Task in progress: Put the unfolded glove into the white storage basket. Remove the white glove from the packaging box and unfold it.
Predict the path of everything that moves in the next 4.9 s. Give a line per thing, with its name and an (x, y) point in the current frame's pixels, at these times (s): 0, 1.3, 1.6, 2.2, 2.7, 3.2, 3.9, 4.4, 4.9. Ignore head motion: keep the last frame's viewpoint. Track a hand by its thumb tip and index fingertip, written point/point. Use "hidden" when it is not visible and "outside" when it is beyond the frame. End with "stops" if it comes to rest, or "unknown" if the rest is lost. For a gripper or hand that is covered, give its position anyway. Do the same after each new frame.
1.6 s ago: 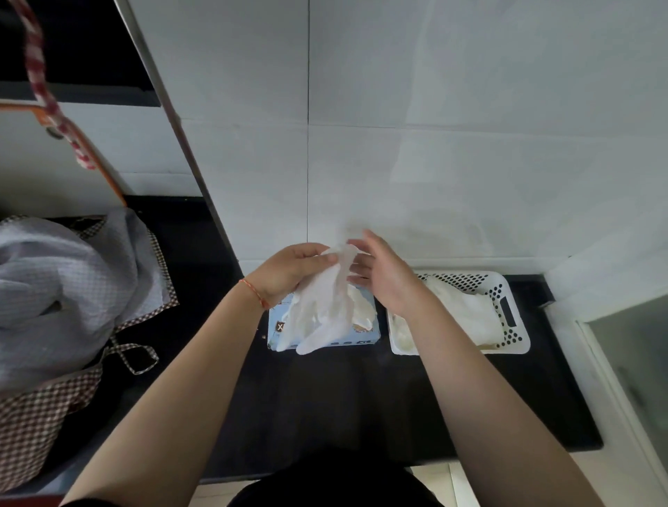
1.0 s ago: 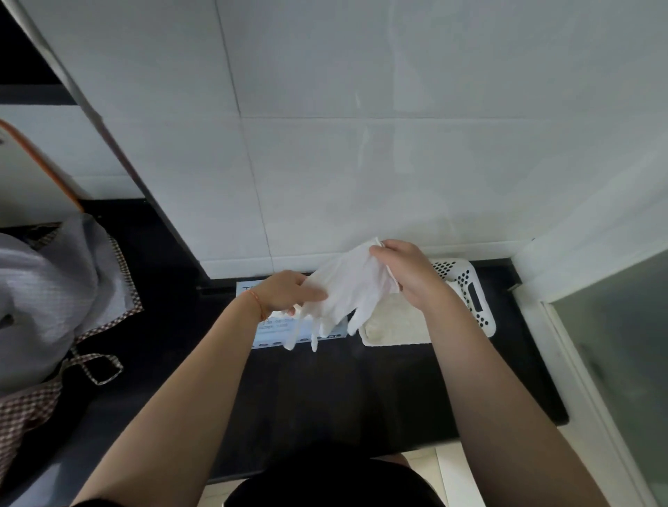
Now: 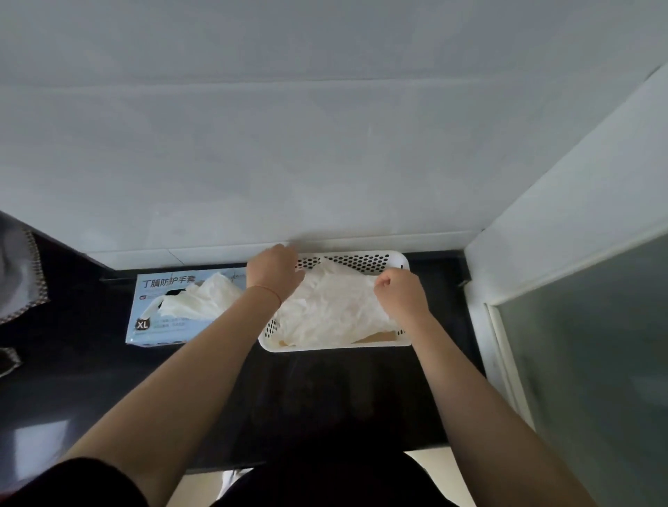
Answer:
white disposable glove: (334, 305) (353, 302) (353, 302) (353, 302) (353, 302) (353, 302) hidden hidden hidden
white disposable glove: hidden hidden (175, 297) (84, 296) (125, 294) (175, 269) (272, 307) (331, 300) (345, 302)
left hand: (300, 265)/(290, 261) (227, 287)/(213, 278) (184, 273)/(173, 294) (173, 227)/(178, 245) (201, 251)/(208, 250) (237, 270)/(212, 276) (281, 278)/(280, 279) (310, 270)/(308, 274) (324, 328)/(325, 276)
right hand: (385, 283)/(378, 283) (285, 279)/(284, 269) (251, 283)/(252, 282) (144, 259)/(179, 238) (233, 233)/(224, 242) (251, 203)/(270, 224) (333, 292)/(336, 279) (391, 287)/(379, 285) (392, 296)/(385, 283)

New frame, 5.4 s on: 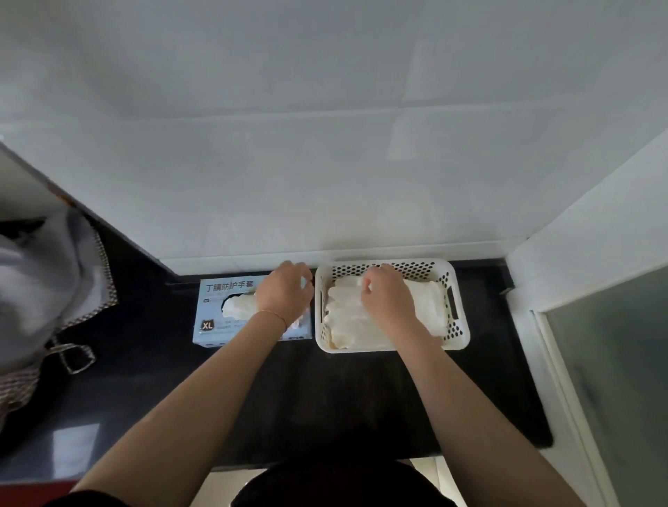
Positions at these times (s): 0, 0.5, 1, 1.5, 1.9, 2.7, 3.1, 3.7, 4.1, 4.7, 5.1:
white disposable glove: hidden (244, 299) (238, 307) (209, 296) (208, 290) (215, 318) (167, 281) (196, 304) (223, 286) (278, 306) (347, 310)
left hand: (307, 280)/(308, 278) (243, 278)/(247, 281) (238, 309)/(243, 303) (206, 268)/(212, 278) (216, 256)/(222, 259) (245, 335)/(246, 284) (241, 308)/(243, 271) (247, 242)/(249, 261) (260, 265)/(267, 274) (285, 283)/(295, 290) (332, 284)/(330, 286)
right hand: (372, 285)/(368, 285) (297, 291)/(295, 295) (278, 304)/(279, 297) (254, 259)/(267, 275) (243, 288)/(257, 255) (258, 332)/(265, 327) (235, 249)/(231, 247) (256, 219)/(261, 228) (261, 212)/(265, 222) (333, 268)/(334, 259) (399, 307)/(380, 293)

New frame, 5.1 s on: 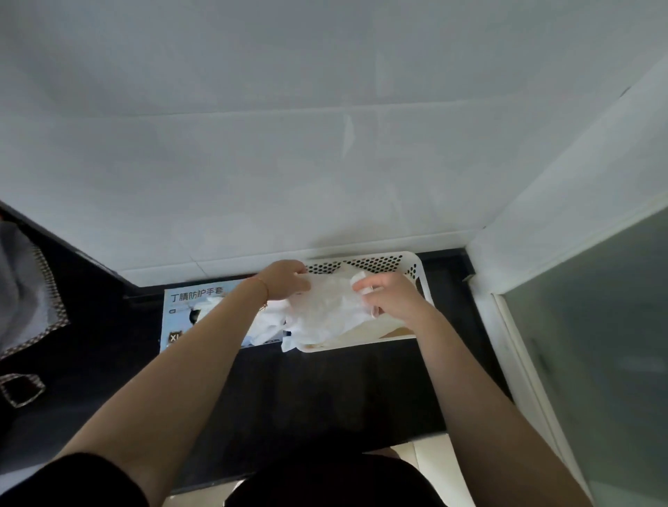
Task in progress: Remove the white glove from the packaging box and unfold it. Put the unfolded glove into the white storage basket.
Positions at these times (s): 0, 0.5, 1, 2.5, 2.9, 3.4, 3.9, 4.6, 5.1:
white disposable glove: (324, 306) (364, 304) (375, 304) (326, 324) (326, 324) (326, 324) (326, 324) (326, 324) hidden
white disposable glove: hidden hidden hidden (234, 308) (179, 286) (197, 285) (231, 278) (291, 279) (345, 314)
left hand: (306, 283)/(304, 286) (338, 270)/(340, 268) (334, 267)/(330, 261) (228, 303)/(227, 307) (183, 251)/(188, 250) (210, 245)/(204, 245) (256, 260)/(241, 256) (262, 268)/(269, 275) (326, 279)/(327, 286)
right hand: (373, 301)/(354, 288) (415, 296)/(394, 276) (416, 293)/(403, 276) (255, 312)/(265, 306) (228, 273)/(236, 276) (227, 243)/(225, 247) (265, 219)/(269, 234) (322, 243)/(321, 254) (397, 290)/(384, 289)

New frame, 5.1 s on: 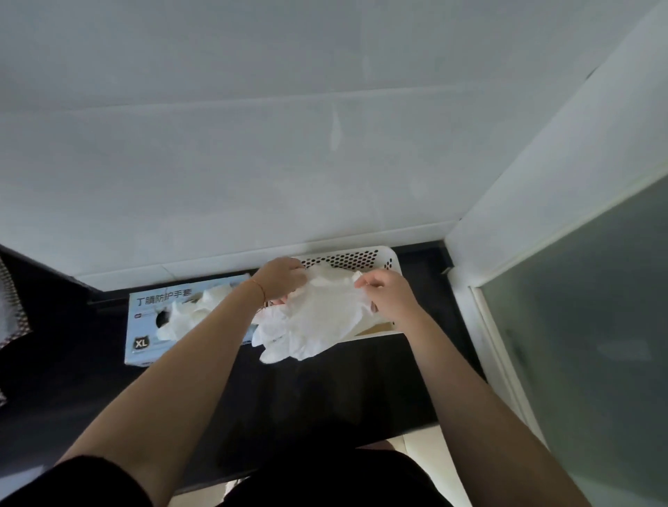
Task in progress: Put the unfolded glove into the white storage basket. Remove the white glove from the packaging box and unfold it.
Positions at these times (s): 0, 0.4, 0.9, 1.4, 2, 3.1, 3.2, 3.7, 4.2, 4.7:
white disposable glove: (313, 314) (349, 302) (351, 301) (311, 316) (311, 316) (311, 316) (311, 316) (311, 316) hidden hidden
white disposable glove: hidden hidden hidden hidden (177, 292) (242, 281) (251, 281) (278, 274) (300, 310) (333, 304)
left hand: (298, 277)/(300, 284) (323, 272)/(316, 258) (324, 335)/(328, 277) (282, 279)/(276, 284) (153, 264)/(157, 282) (236, 289)/(230, 281) (240, 294)/(235, 287) (254, 284)/(245, 291) (282, 282)/(279, 287) (321, 270)/(319, 267)
right hand: (371, 286)/(357, 286) (389, 285)/(377, 275) (389, 288)/(381, 277) (351, 278)/(343, 271) (240, 283)/(235, 290) (262, 241)/(265, 252) (277, 240)/(280, 249) (313, 220)/(309, 230) (359, 282)/(354, 279) (388, 281)/(374, 274)

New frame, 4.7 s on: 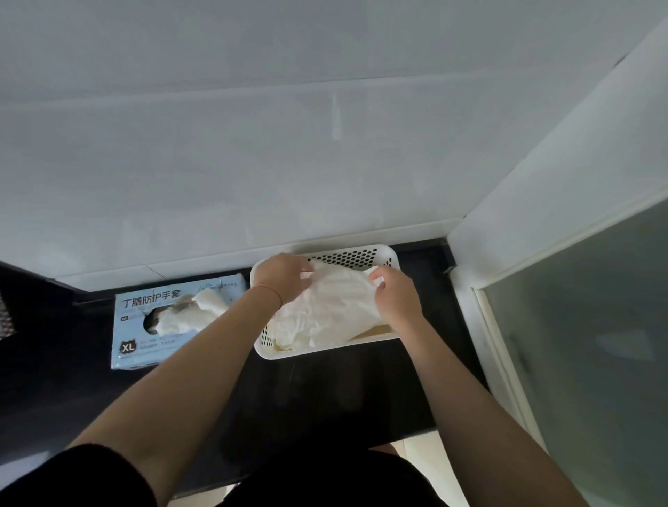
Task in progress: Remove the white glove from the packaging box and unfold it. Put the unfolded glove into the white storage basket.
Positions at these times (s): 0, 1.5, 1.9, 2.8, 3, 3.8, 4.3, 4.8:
white disposable glove: hidden (179, 318) (97, 311) (127, 330) (133, 322) (257, 322) (324, 307) (346, 301)
left hand: (314, 271)/(313, 267) (185, 301)/(181, 313) (127, 256)/(131, 261) (186, 277)/(176, 274) (201, 284)/(187, 276) (256, 283)/(252, 288) (300, 277)/(302, 266) (334, 330)/(325, 281)
right hand: (385, 283)/(371, 275) (222, 303)/(227, 307) (183, 286)/(184, 278) (181, 258)/(188, 261) (194, 254)/(197, 264) (333, 269)/(332, 276) (379, 278)/(378, 286) (382, 275)/(379, 280)

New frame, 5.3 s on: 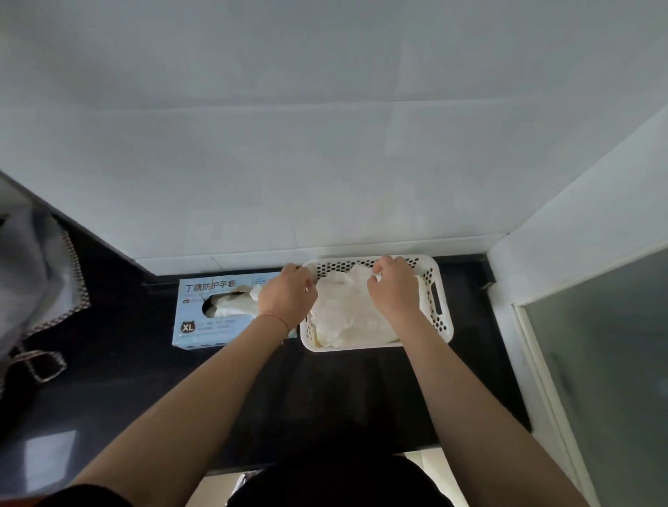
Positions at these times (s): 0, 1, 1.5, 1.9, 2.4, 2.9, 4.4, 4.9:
white disposable glove: (236, 303) (237, 288) (236, 290) (247, 291) (232, 287) (236, 281) (365, 304) (380, 306)
left hand: (312, 283)/(305, 285) (207, 260)/(205, 266) (203, 267)/(204, 271) (218, 280)/(224, 289) (163, 244)/(173, 250) (183, 239)/(195, 248) (355, 267)/(348, 275) (373, 296)/(364, 279)
right hand: (376, 274)/(377, 271) (231, 275)/(238, 280) (211, 277)/(226, 283) (221, 294)/(233, 284) (232, 267)/(236, 261) (228, 263)/(230, 264) (423, 290)/(423, 291) (432, 288)/(426, 273)

